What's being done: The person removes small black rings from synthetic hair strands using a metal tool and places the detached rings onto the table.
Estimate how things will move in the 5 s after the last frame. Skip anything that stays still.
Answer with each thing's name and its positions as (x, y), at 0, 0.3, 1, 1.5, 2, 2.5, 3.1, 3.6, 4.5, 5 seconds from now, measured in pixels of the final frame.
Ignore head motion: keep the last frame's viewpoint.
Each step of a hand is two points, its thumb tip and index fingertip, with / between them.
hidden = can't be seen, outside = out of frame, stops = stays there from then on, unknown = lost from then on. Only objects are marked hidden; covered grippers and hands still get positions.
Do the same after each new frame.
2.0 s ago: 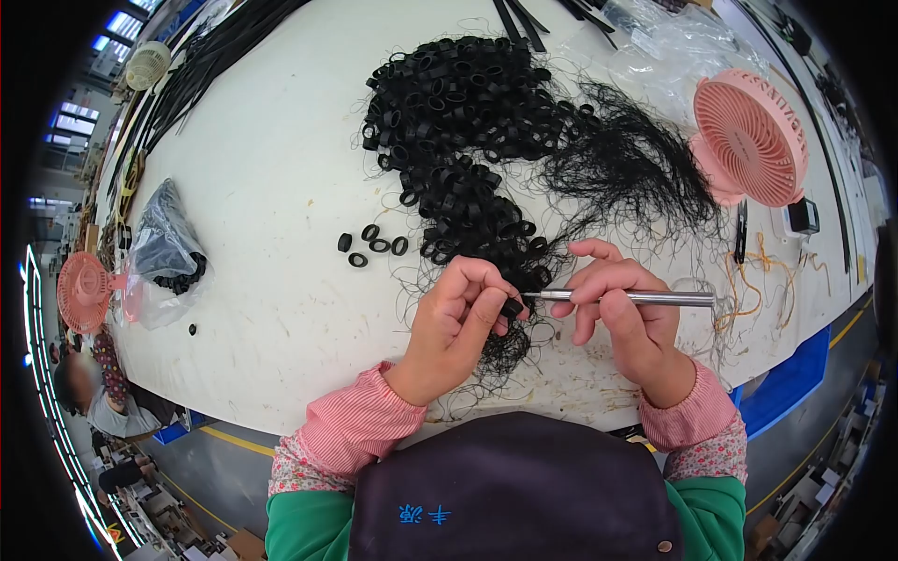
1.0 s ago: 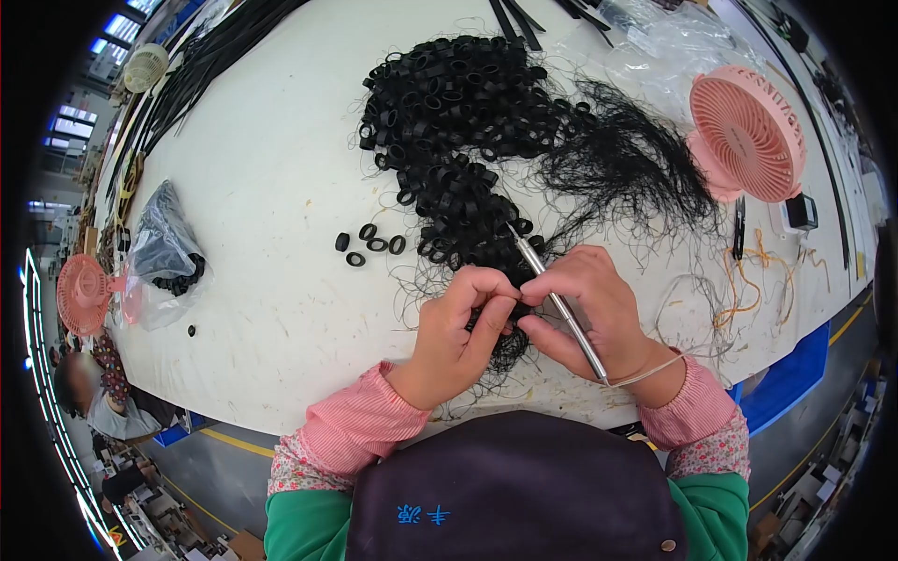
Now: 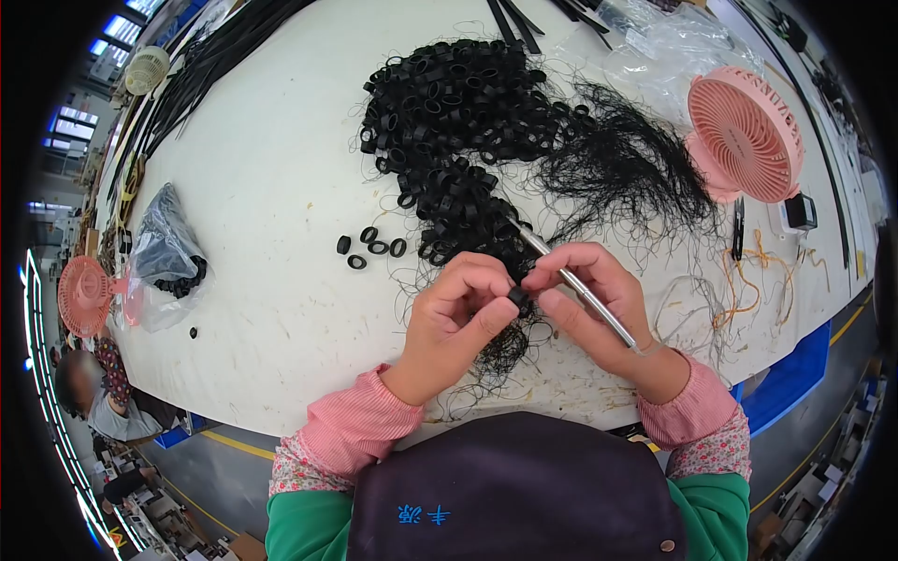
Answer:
metal pen-shaped tool: (577, 286) (617, 274) (600, 294) (563, 297) (561, 307) (595, 285) (613, 290) (617, 282) (588, 289) (584, 292)
small black ring: (518, 296) (491, 277) (493, 281) (529, 308) (525, 309) (510, 292) (506, 292) (449, 293) (353, 296) (353, 296)
small black ring: hidden hidden hidden hidden hidden hidden hidden hidden (520, 306) (541, 300)
left hand: (510, 308)/(507, 291) (478, 279)/(483, 269) (481, 278)/(485, 271) (511, 319)/(516, 308) (526, 332)/(530, 293) (507, 303)/(501, 301) (491, 295)/(493, 298) (394, 258)/(399, 248) (514, 319)/(506, 305) (501, 301)/(501, 276)
right hand: (548, 300)/(544, 263) (602, 277)/(580, 254) (581, 301)/(554, 292) (534, 328)/(533, 282) (537, 316)/(537, 299) (576, 300)/(562, 270) (598, 296)/(567, 293) (610, 285)/(578, 279) (560, 309)/(559, 278) (548, 312)/(554, 284)

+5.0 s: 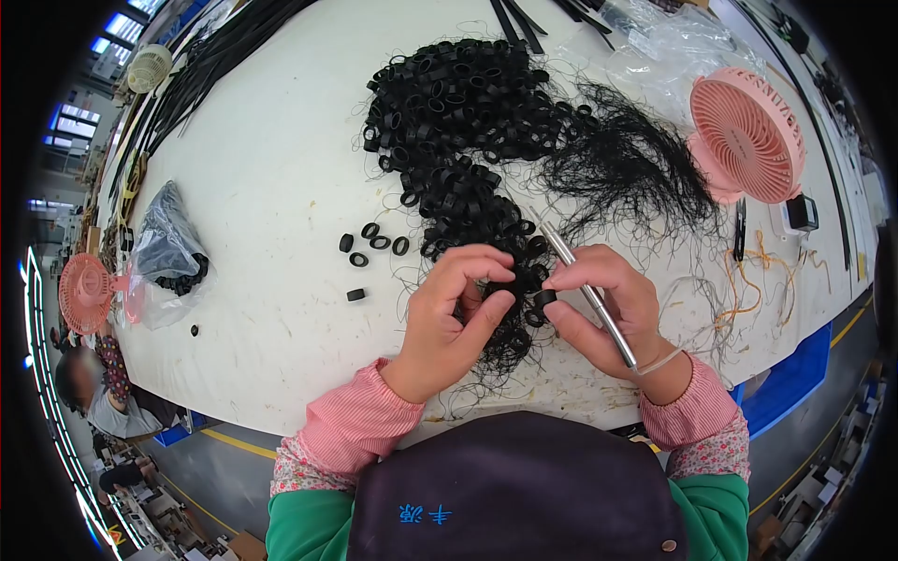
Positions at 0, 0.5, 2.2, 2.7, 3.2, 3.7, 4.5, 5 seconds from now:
metal pen-shaped tool: (586, 290) (574, 303) hidden (613, 288) (579, 294) (580, 297) (617, 289) (608, 292)
small black ring: (544, 299) (538, 313) (512, 311) (514, 308) (536, 304) (538, 310) (511, 309) (511, 311)
left hand: (504, 300)/(504, 275) (518, 315)/(521, 307) (495, 296)/(496, 287) (499, 295)/(500, 286) (501, 297)/(505, 277) (519, 319)/(523, 304) (494, 292)/(496, 281) (495, 290)/(497, 282)
right hand: (550, 310)/(557, 282) (550, 316)/(553, 301) unknown

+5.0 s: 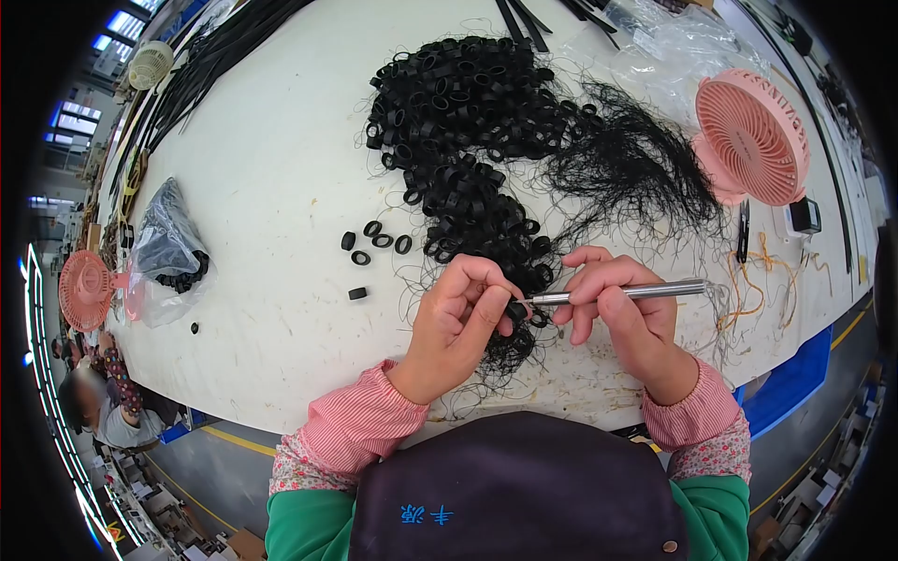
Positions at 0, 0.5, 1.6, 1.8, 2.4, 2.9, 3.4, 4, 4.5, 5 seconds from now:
metal pen-shaped tool: (613, 295) (613, 293) (596, 283) (579, 287) (613, 294) (610, 275) (579, 295) (618, 282) (622, 292) (632, 274)
small black ring: (515, 311) (516, 311) (546, 293) (537, 304) (507, 286) (516, 290) (544, 308) (517, 290) (516, 290) (402, 228)
left hand: (499, 291)/(501, 282) (502, 291)/(503, 284) (509, 302)/(511, 268) (526, 320)/(527, 296) (498, 284)/(499, 286) (502, 297)/(501, 292) (525, 328)/(520, 274) (515, 302)/(509, 296) (508, 298)/(503, 295) (409, 256)/(416, 240)
right hand: (604, 296)/(576, 300) (602, 296)/(573, 299) (557, 306)/(566, 267) (551, 315)/(553, 275) (607, 300)/(578, 295) (591, 294)/(578, 266) (548, 322)/(553, 288) (617, 292)/(592, 274) (617, 293)/(588, 296) (643, 272)/(601, 268)

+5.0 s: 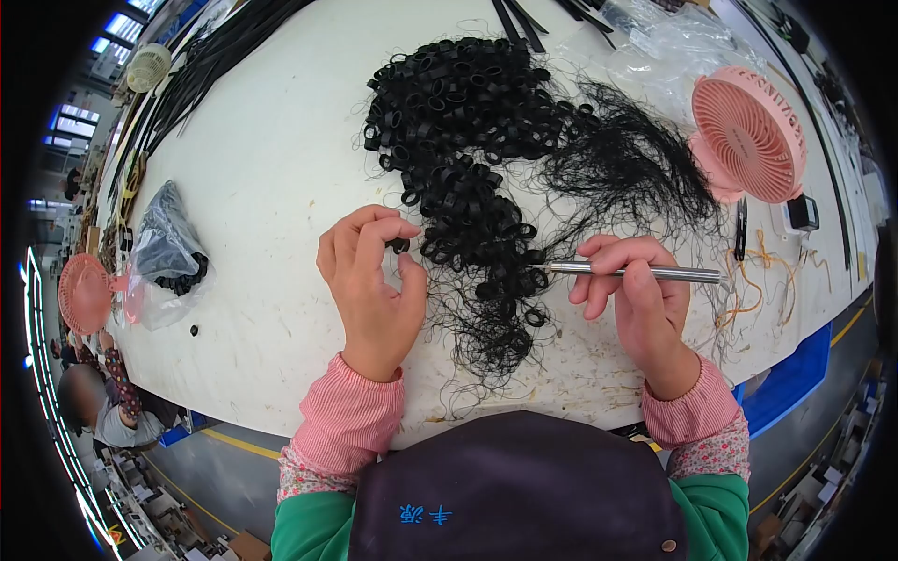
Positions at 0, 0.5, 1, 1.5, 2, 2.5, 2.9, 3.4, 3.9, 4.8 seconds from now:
metal pen-shaped tool: (629, 272) (630, 272) (562, 290) (581, 262) (545, 309) (542, 317) (566, 323) (604, 268) (594, 276) (591, 301)
small black ring: (399, 229) (306, 182) (306, 182) hidden hidden hidden hidden hidden hidden hidden
small cluster of black rings: (373, 244) (373, 244) (373, 244) (373, 244) (386, 252) (392, 262) (396, 270) (389, 272) (382, 273) (382, 273)
left hand: (407, 257)/(414, 241) (505, 297)/(516, 278) (491, 299)/(501, 270) (287, 114)/(291, 98) (379, 281)/(372, 226) (416, 294)/(407, 276) (408, 287)/(402, 276) (451, 319)/(453, 308) (513, 352)/(509, 339) (516, 327)/(515, 299)
right hand: (639, 270)/(598, 267) (635, 273)/(599, 266) (538, 300)/(537, 279) (564, 270)/(560, 256) (534, 326)/(517, 314) (535, 334)/(518, 328) (543, 321)/(534, 313) (574, 274)/(563, 260) (564, 281)/(552, 267) (542, 325)/(543, 306)

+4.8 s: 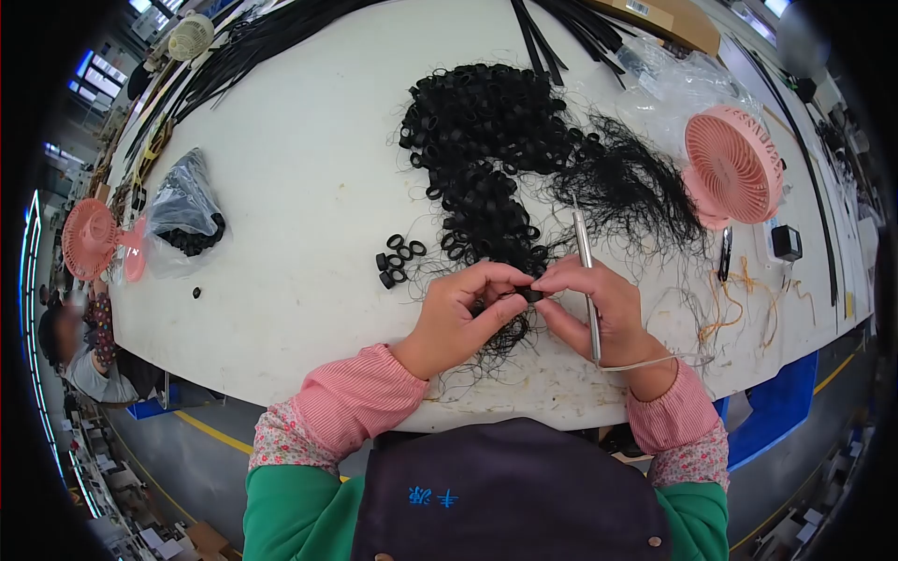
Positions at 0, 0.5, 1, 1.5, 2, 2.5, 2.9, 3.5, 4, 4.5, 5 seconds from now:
metal pen-shaped tool: (588, 280) (585, 275) (609, 256) (580, 278) (601, 263) (591, 273) (583, 278) (573, 288) (617, 265) (597, 273) (597, 272)
small black ring: (530, 295) (528, 294) (555, 270) (531, 297) (549, 269) (537, 284) (534, 290) (522, 294) stops
left hand: (520, 305)/(521, 280) (509, 293)/(511, 289) (502, 292)/(509, 268) (516, 305)/(518, 292) (484, 276)/(490, 273) (523, 301)/(526, 265) (512, 296)/(521, 282) (513, 291)/(513, 284) (502, 285)/(503, 279) stops
right hand: (543, 303)/(547, 279) (540, 304)/(546, 271) (561, 282)/(566, 251) (542, 301)/(539, 283) (556, 280)/(560, 259) (552, 291)/(551, 271) (544, 298)/(543, 276) (534, 303)/(536, 289) (618, 258)/(583, 249) (593, 271)/(561, 275) (590, 269)/(558, 274)

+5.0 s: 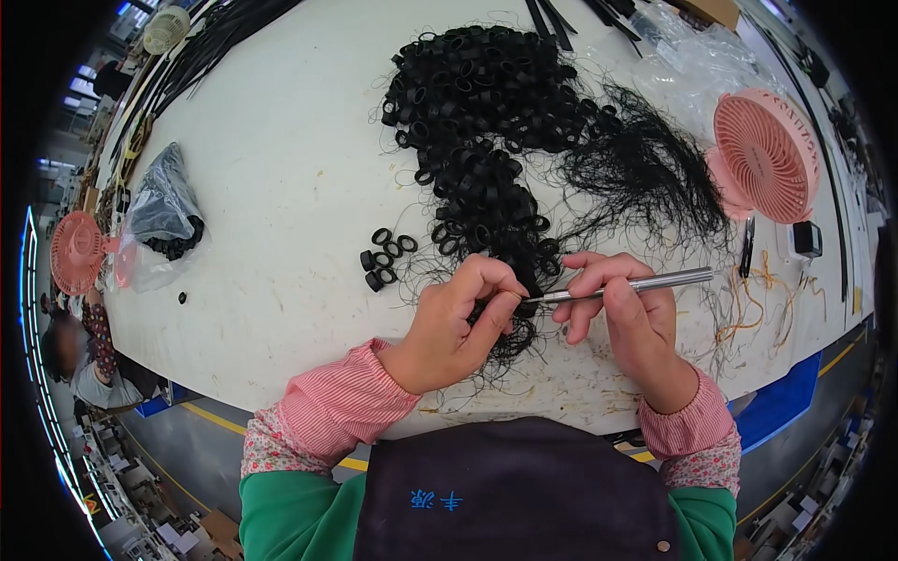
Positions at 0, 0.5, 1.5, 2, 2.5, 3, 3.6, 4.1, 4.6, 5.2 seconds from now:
metal pen-shaped tool: (622, 288) (576, 309) (627, 293) (624, 296) (624, 294) (578, 300) (596, 308) (600, 288) (611, 295) (606, 298)
small black ring: (525, 309) (534, 311) (521, 305) (521, 310) (522, 309) (537, 303) (546, 300) (548, 301) (532, 283) (521, 276)
left hand: (506, 297)/(508, 290) (517, 303)/(519, 288) (507, 287)/(508, 280) (508, 293)/(507, 284) (508, 293)/(506, 284) (515, 294)/(519, 281) (538, 316)/(544, 275) (528, 309)/(530, 290) (508, 284)/(510, 272) (498, 265)/(505, 260)
right hand: (614, 286)/(574, 286) (544, 326)/(553, 291) (613, 295)/(588, 273) (613, 297)/(576, 294) (612, 294)/(576, 291) (551, 315)/(555, 287) (563, 306)/(574, 292) (563, 311)/(570, 266) (564, 303)/(577, 275) (572, 294)/(573, 272)

